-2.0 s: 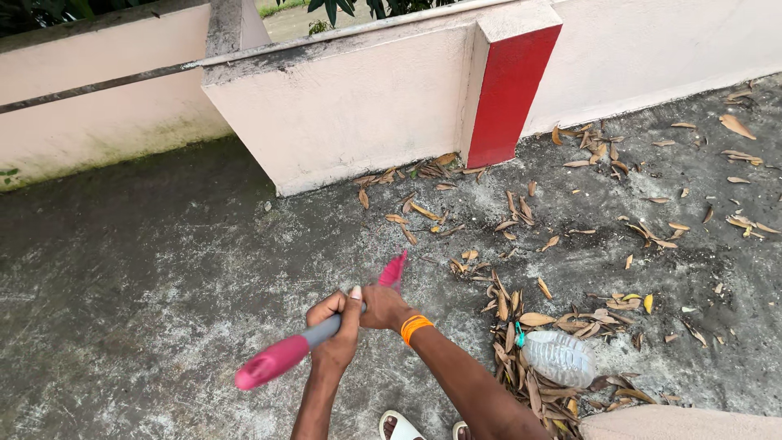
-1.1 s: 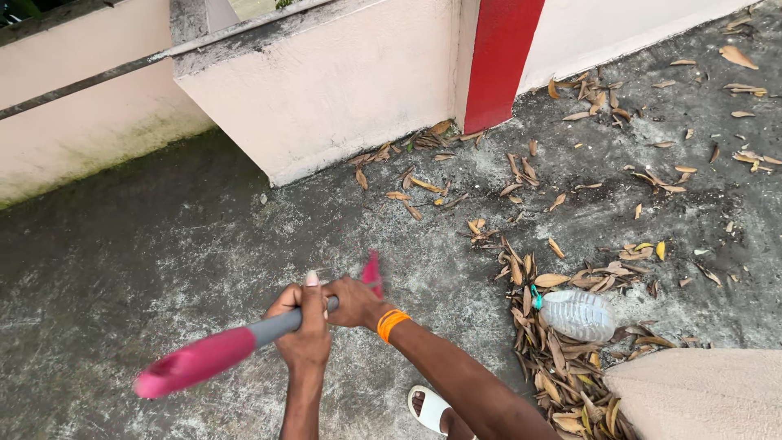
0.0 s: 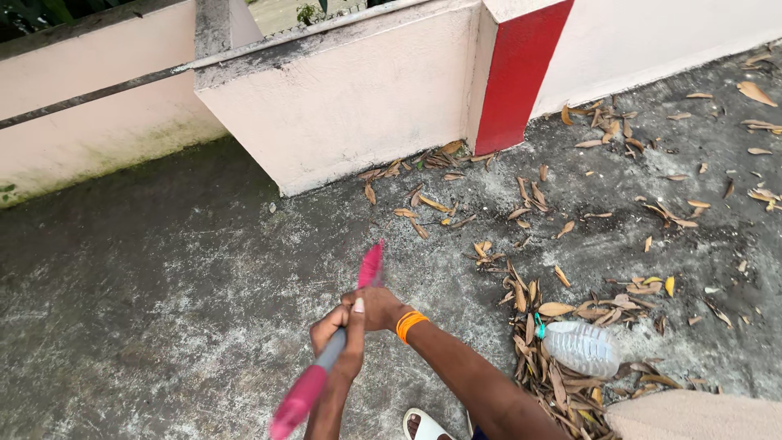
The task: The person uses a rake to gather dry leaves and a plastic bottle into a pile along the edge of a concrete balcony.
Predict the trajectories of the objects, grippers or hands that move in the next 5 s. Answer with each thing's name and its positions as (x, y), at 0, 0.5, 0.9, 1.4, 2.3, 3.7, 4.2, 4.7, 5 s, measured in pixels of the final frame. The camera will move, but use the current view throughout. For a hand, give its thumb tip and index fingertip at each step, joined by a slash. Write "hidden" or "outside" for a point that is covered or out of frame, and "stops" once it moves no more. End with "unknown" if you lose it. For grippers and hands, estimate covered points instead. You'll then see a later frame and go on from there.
pink and grey long-handled broom: (346, 330) (385, 284) (393, 245) (400, 247) (405, 232) (296, 183) (298, 199) (318, 153) (325, 152)
left hand: (359, 304)/(348, 333) (341, 263)/(353, 288) (373, 225)/(381, 252) (397, 227)/(399, 252) (405, 207)/(411, 231) (251, 147)/(258, 172) (298, 160)/(300, 182) (284, 116)/(294, 138) (338, 96)/(336, 120)
right hand: (350, 319)/(354, 311) (394, 292)/(395, 290) (390, 257)/(393, 256) (397, 259)/(399, 253) (402, 247)/(403, 240) (305, 203)/(304, 201) (305, 214)/(306, 208) (324, 175)/(322, 174) (325, 159)/(330, 156)

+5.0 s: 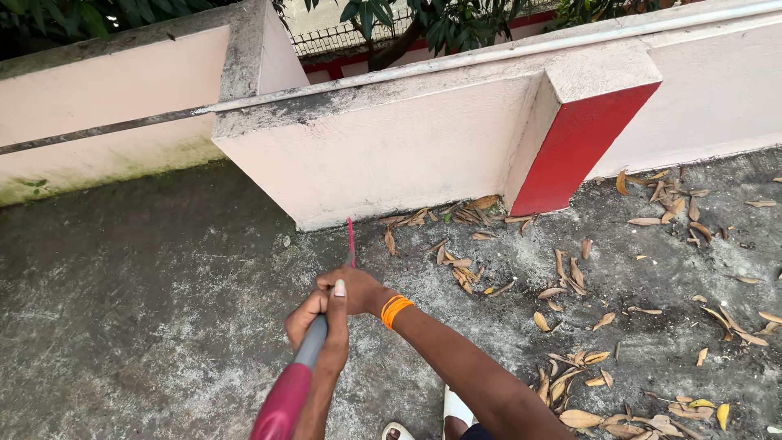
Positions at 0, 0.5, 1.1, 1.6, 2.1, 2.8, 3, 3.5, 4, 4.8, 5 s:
pink and grey long-handled broom: (320, 324) (342, 305) (354, 292) (359, 265) (383, 273) (372, 241) (389, 246) (402, 235) (388, 259) (391, 232) (386, 262)
left hand: (338, 288)/(332, 322) (297, 292)/(302, 321) (365, 276)/(356, 302) (333, 246)/(335, 279) (396, 255)/(384, 278) (391, 213)/(380, 242) (385, 230)/(378, 254) (386, 209)/(382, 240) (393, 239)/(381, 264) (384, 220)/(378, 250) (410, 242)/(394, 267)
right hand: (325, 301)/(331, 293) (355, 307)/(353, 301) (358, 288)/(361, 280) (357, 270)/(360, 266) (383, 277)/(386, 266) (373, 244)/(379, 238) (392, 256)/(391, 247) (394, 238)/(400, 241) (380, 271)/(385, 264) (377, 240)/(387, 237) (383, 261)/(389, 253)

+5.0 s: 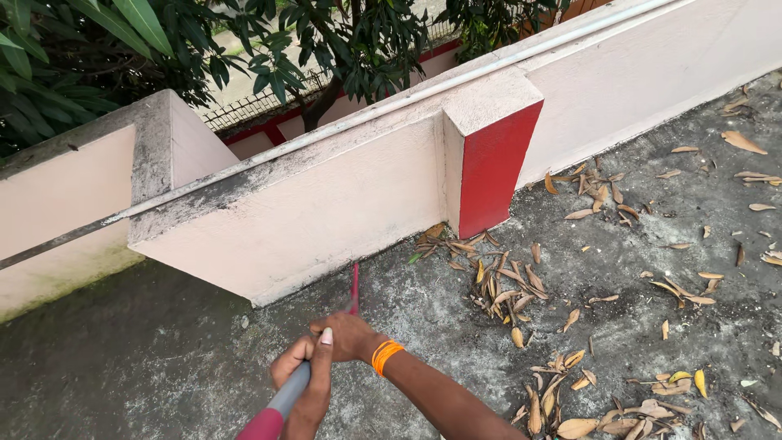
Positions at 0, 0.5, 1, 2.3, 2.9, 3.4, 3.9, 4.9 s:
pink and grey long-handled broom: (313, 357) (328, 330) (371, 325) (346, 227) (361, 202) (373, 216) (400, 234) (416, 275)
left hand: (325, 337)/(314, 369) (259, 322)/(267, 356) (390, 305)/(377, 331) (344, 213)/(326, 233) (342, 187)/(320, 207) (363, 199)/(344, 217) (423, 219)/(400, 237) (448, 254)/(433, 277)
right hand: (317, 350)/(322, 338) (336, 333)/(337, 329) (370, 307)/(381, 304) (352, 227)/(362, 228) (359, 193)/(370, 209) (371, 223)/(381, 222) (400, 224)/(409, 225) (407, 270)/(414, 266)

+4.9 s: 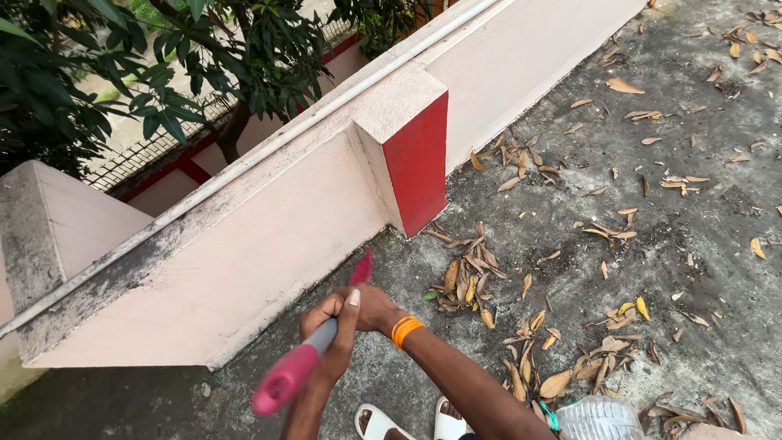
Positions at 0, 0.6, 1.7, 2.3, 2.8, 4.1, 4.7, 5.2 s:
pink and grey long-handled broom: (336, 323) (321, 320) (278, 337) (353, 338) (343, 335) (368, 314) (368, 245) (397, 188)
left hand: (353, 300)/(345, 327) (256, 316)/(266, 358) (210, 340)/(223, 376) (298, 330)/(313, 359) (362, 307)/(350, 342) (349, 304)/(348, 335) (381, 214)/(364, 240) (382, 158)/(372, 185)
right hand: (334, 315)/(341, 308) (311, 308)/(329, 317) (274, 331)/(294, 337) (359, 333)/(369, 336) (337, 305)/(356, 307) (366, 318)/(372, 313) (371, 231)/(381, 234) (398, 201)/(408, 202)

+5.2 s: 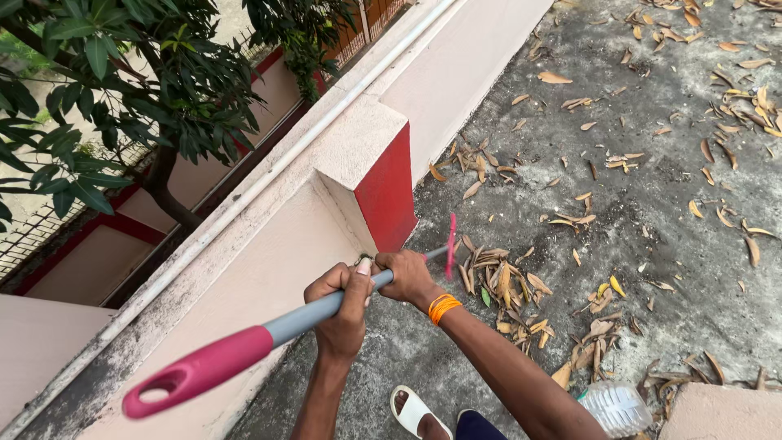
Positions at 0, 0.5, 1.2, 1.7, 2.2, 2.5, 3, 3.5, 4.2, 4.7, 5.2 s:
pink and grey long-handled broom: (379, 280) (414, 271) (449, 229) (461, 213) (490, 203) (505, 205) (511, 164) (446, 117) (464, 56) (508, 49) (508, 42)
left hand: (363, 272)/(358, 307) (399, 246)/(397, 275) (480, 207)/(468, 235) (444, 178)/(446, 206) (535, 162)/(521, 192) (516, 175)/(516, 201) (529, 124)/(525, 151) (475, 76)/(462, 97) (504, 2)/(484, 19) outside/(508, 20) (537, 22)/(521, 35)
right hand: (377, 280)/(388, 277) (407, 278)/(410, 274) (424, 227)/(436, 225) (444, 221)/(451, 228) (460, 193)/(474, 200) (486, 211)/(495, 214) (486, 175)/(498, 176) (444, 124)/(451, 128) (439, 63)/(451, 76) (487, 65)/(496, 75) (487, 45)/(499, 59)

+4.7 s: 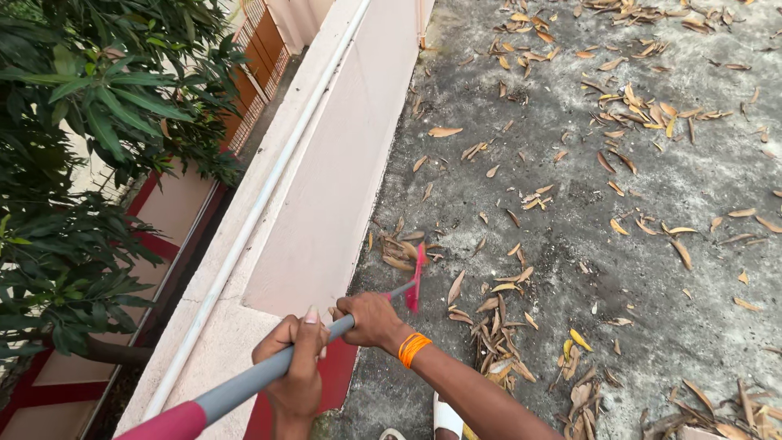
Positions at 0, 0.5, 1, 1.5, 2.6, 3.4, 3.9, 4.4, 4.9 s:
pink and grey long-handled broom: (341, 325) (340, 313) (328, 303) (331, 299) (370, 260) (357, 226) (357, 171) (384, 172) (393, 130)
left hand: (310, 315)/(309, 354) (358, 311)/(340, 345) (272, 293)/(273, 329) (349, 285)/(326, 316) (362, 251)/(354, 276) (361, 200)/(350, 226) (325, 142)/(326, 170) (380, 136)/(375, 162) (374, 82)/(373, 111)
right hand: (332, 311)/(349, 316) (322, 297)/(344, 301) (325, 290)/(341, 298) (316, 281)/(334, 289) (364, 259)/(377, 260) (354, 234)/(363, 231) (354, 167)/(367, 180) (378, 188)/(385, 187) (376, 139)/(393, 153)

